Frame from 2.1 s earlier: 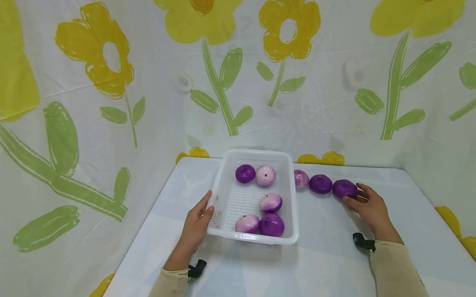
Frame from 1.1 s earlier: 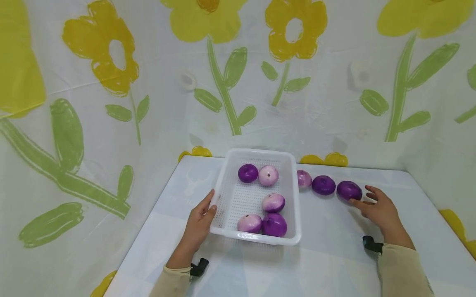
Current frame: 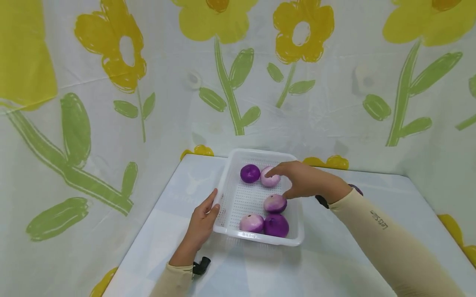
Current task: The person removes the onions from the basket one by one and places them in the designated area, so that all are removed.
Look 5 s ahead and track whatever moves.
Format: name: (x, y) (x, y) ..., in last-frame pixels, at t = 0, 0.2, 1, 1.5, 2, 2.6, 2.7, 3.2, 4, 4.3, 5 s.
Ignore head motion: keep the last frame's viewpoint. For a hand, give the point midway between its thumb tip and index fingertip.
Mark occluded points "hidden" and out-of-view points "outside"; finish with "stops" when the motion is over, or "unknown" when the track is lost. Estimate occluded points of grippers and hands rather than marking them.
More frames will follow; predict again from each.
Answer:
purple and pale pink onion: (251, 224) (251, 224) (250, 224) (244, 218) (242, 212) (244, 208) (246, 206) (266, 194) (302, 183) (315, 187) (309, 197)
right hand: (273, 190) (259, 203) (250, 229) (239, 218) (238, 215) (240, 212) (242, 209) (262, 196) (304, 180) (318, 185) (311, 197)

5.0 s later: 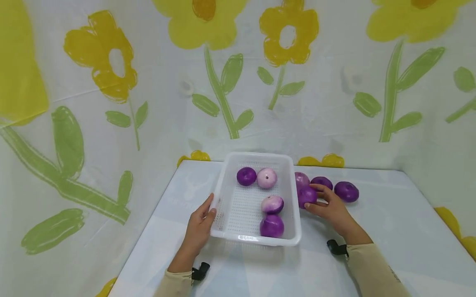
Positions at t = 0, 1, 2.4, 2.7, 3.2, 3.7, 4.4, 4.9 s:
right hand: (307, 196) (303, 201) (304, 200) (304, 201) (304, 200) (305, 202) (306, 193) (279, 185)

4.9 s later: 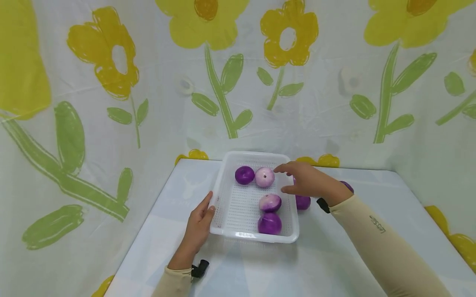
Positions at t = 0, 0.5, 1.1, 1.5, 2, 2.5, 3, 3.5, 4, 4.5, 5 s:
purple and white onion: (270, 203) (270, 203) (268, 206) (266, 205) (265, 201) (261, 196) (264, 190) (280, 180) (309, 184) (323, 197) (327, 201)
right hand: (277, 183) (258, 197) (253, 208) (257, 210) (257, 206) (253, 205) (256, 196) (276, 181) (311, 185) (328, 197) (331, 202)

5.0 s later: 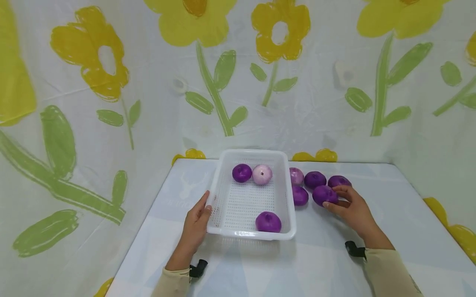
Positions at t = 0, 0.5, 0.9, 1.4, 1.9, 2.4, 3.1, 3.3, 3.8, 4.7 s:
purple and white onion: (324, 196) (321, 199) (320, 199) (320, 200) (319, 199) (319, 199) (314, 201) stops
right hand: (328, 197) (325, 199) (324, 200) (323, 200) (323, 199) (324, 198) (327, 199) (327, 196) (305, 184) (259, 203)

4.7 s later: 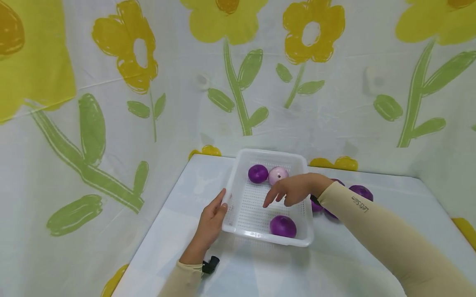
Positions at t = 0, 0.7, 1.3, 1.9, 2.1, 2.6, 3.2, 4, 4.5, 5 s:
large purple onion: (283, 227) (282, 227) (282, 226) (280, 215) (280, 213) (275, 200) (301, 189) (358, 208) (369, 214) (367, 216)
right hand: (275, 207) (278, 225) (276, 227) (273, 215) (274, 212) (273, 198) (302, 185) (365, 207) (375, 212) (373, 215)

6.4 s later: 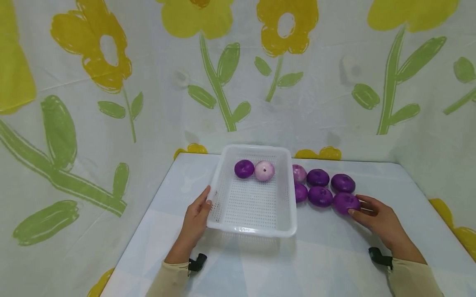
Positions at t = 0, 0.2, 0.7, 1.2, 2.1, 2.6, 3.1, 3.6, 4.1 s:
right hand: (352, 204) (353, 205) (353, 204) (355, 204) (354, 190) (306, 166) (264, 160) (241, 164) (242, 168)

